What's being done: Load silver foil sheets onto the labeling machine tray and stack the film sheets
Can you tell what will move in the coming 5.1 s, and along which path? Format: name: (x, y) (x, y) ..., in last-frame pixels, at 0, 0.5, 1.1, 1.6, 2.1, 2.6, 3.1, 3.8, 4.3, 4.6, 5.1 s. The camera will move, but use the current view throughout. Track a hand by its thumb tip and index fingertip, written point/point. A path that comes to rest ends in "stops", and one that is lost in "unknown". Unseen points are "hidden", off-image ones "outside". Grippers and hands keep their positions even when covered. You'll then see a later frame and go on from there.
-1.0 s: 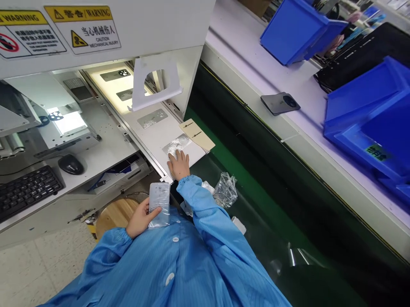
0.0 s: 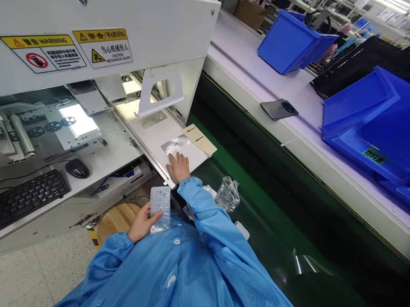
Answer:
clear plastic sleeve: (160, 209) (158, 209) (158, 209) (159, 208) (161, 206) (184, 214) (209, 237) hidden hidden hidden hidden
clear plastic sleeve: hidden hidden hidden hidden hidden hidden (245, 242) (244, 249) (241, 262) (242, 253) (191, 227)
left hand: (163, 211)/(162, 204) (161, 211)/(160, 204) (161, 211)/(161, 204) (163, 211)/(161, 204) (165, 207)/(164, 200) (182, 221)/(181, 215) (214, 244)/(212, 235) (239, 250)/(227, 242) (236, 256)/(228, 248) (230, 256)/(225, 248) (189, 234)/(188, 222)
right hand: (168, 164)/(170, 154) (163, 162)/(167, 152) (159, 159)/(163, 147) (160, 164)/(168, 153) (166, 166)/(164, 163) (217, 188)/(214, 189) (216, 232)/(215, 226) (252, 267)/(249, 262) (237, 260)/(230, 254) (246, 242)/(243, 236) (202, 194)/(202, 194)

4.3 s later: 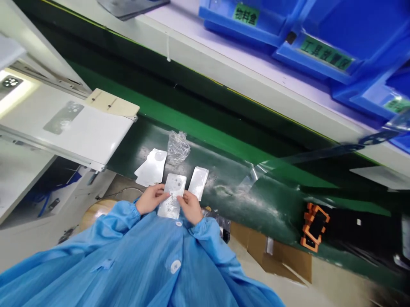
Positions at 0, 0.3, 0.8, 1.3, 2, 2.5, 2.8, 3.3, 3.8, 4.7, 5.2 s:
clear plastic sleeve: (172, 196) (159, 189) (88, 194) (42, 211) (37, 202) (77, 179) (112, 181) (108, 188) (199, 220) hidden hidden
silver foil sheet: hidden hidden hidden (90, 137) (76, 129) (68, 121) stops
silver foil sheet: hidden hidden hidden hidden hidden hidden (137, 169) (155, 166) stops
clear plastic sleeve: hidden hidden hidden hidden hidden hidden hidden (198, 182) (198, 182) (198, 184) (206, 190)
left hand: (172, 193)/(172, 191) (159, 197)/(161, 192) (101, 201)/(109, 189) (58, 213)/(68, 202) (50, 205)/(63, 196) (90, 187)/(98, 178) (113, 191)/(120, 184) (112, 197)/(116, 190) (187, 188)/(183, 186) (185, 183)/(183, 182) (191, 182)/(188, 183)
right hand: (175, 195)/(174, 194) (168, 178)/(170, 174) (101, 157)/(108, 157) (93, 119)/(99, 120) (81, 139)/(82, 130) (88, 159)/(98, 163) (131, 151)/(135, 155) (158, 152)/(161, 148) (199, 217)/(204, 216) (202, 187)/(206, 189) (210, 191)/(210, 193)

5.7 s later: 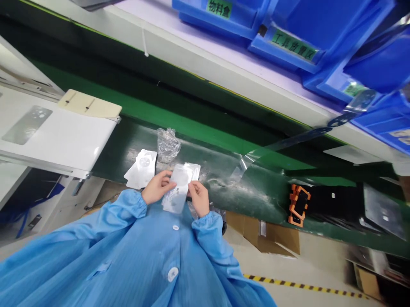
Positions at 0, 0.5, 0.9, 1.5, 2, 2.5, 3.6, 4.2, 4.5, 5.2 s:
clear plastic sleeve: (177, 188) (149, 195) (120, 189) (125, 191) (100, 194) (75, 192) (30, 219) (114, 179) (139, 197) (112, 203)
silver foil sheet: hidden hidden hidden hidden hidden hidden hidden hidden (149, 191) (150, 166)
left hand: (178, 184)/(176, 178) (147, 204)/(151, 192) (103, 188)/(124, 185) (115, 202)/(129, 199) (102, 209)/(109, 200) (81, 215)/(88, 199) (31, 233)/(42, 223) (99, 182)/(119, 180) (132, 202)/(144, 203) (114, 210)/(118, 213)
right hand: (186, 185)/(185, 185) (153, 184)/(156, 180) (126, 170)/(126, 164) (124, 176)/(131, 171) (87, 166)/(99, 166) (51, 172)/(68, 169) (46, 148)/(51, 137) (140, 160)/(139, 151) (154, 180)/(151, 184) (153, 155)/(155, 157)

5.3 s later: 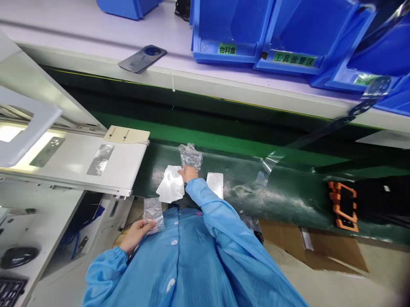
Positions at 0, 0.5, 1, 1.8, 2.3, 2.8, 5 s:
clear plastic sleeve: (154, 215) (230, 229) hidden hidden hidden hidden hidden
clear plastic sleeve: (215, 185) (212, 188) (204, 189) (202, 204) (182, 207) (127, 230) (169, 228)
silver foil sheet: hidden hidden hidden hidden (181, 176) (133, 163) (91, 156)
left hand: (157, 220)/(159, 223) (214, 201)/(208, 197) (215, 191)/(207, 189) (205, 209)/(203, 204) (173, 214)/(180, 200) (106, 233)/(115, 222) (156, 253)/(164, 234)
right hand: (179, 170)/(182, 169) (227, 222)/(225, 222) (226, 192)/(224, 190) (212, 198)/(210, 191) (172, 156)/(174, 158) (123, 147)/(126, 147) (179, 166)/(178, 167)

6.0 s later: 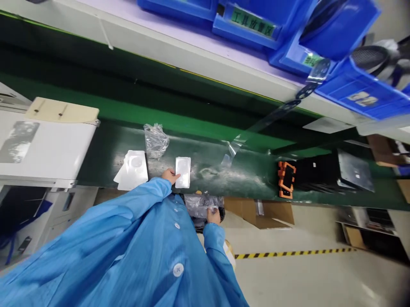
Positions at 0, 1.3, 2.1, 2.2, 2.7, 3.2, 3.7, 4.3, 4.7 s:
clear plastic sleeve: (183, 172) (138, 183) (55, 214) (55, 212) (98, 180) hidden hidden hidden hidden
silver foil sheet: hidden (144, 153) (48, 135) (47, 136) (29, 140) stops
clear plastic sleeve: hidden hidden hidden hidden (158, 163) (180, 169) (179, 170) (173, 169) (174, 169)
left hand: (180, 174)/(175, 173) (145, 196)/(145, 189) (81, 217)/(86, 215) (81, 216)/(87, 213) (115, 190)/(119, 186) (179, 173)/(175, 172) (175, 169)/(174, 173) (174, 172)/(169, 170) (172, 171)/(170, 168)
right hand: (209, 206)/(212, 204) (150, 139)/(153, 142) (48, 156)/(49, 147) (47, 156)/(50, 147) (105, 175)/(105, 168) unknown

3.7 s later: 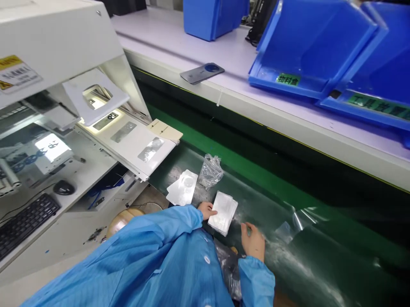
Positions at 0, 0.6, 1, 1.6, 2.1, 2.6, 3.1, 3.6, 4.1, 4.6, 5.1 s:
clear plastic sleeve: (223, 212) (220, 210) (221, 211) (203, 204) (180, 208) (172, 198) (144, 192) (139, 189) (121, 192) (110, 196) (113, 195)
silver foil sheet: hidden hidden hidden hidden hidden hidden (184, 186) (175, 188) (175, 188) hidden hidden
silver foil sheet: hidden hidden hidden hidden hidden hidden hidden (150, 188) (150, 162) (146, 149) (147, 147)
left hand: (217, 208)/(215, 211) (218, 212)/(213, 207) (217, 210)/(215, 205) (201, 204)/(202, 201) (179, 216)/(181, 219) (175, 214)/(180, 198) (149, 206)/(152, 192) (145, 206)/(150, 190) (128, 207)/(134, 194) (118, 208)/(126, 197) (121, 207)/(127, 197)
right hand: (241, 223)/(242, 223) (225, 212)/(227, 211) (229, 213)/(229, 211) (208, 202)/(206, 200) (185, 214)/(186, 214) (184, 180)/(188, 183) (192, 171)/(193, 172) (156, 168)/(158, 173) (157, 146)/(159, 149) (142, 157)/(144, 151) (139, 158)/(142, 152)

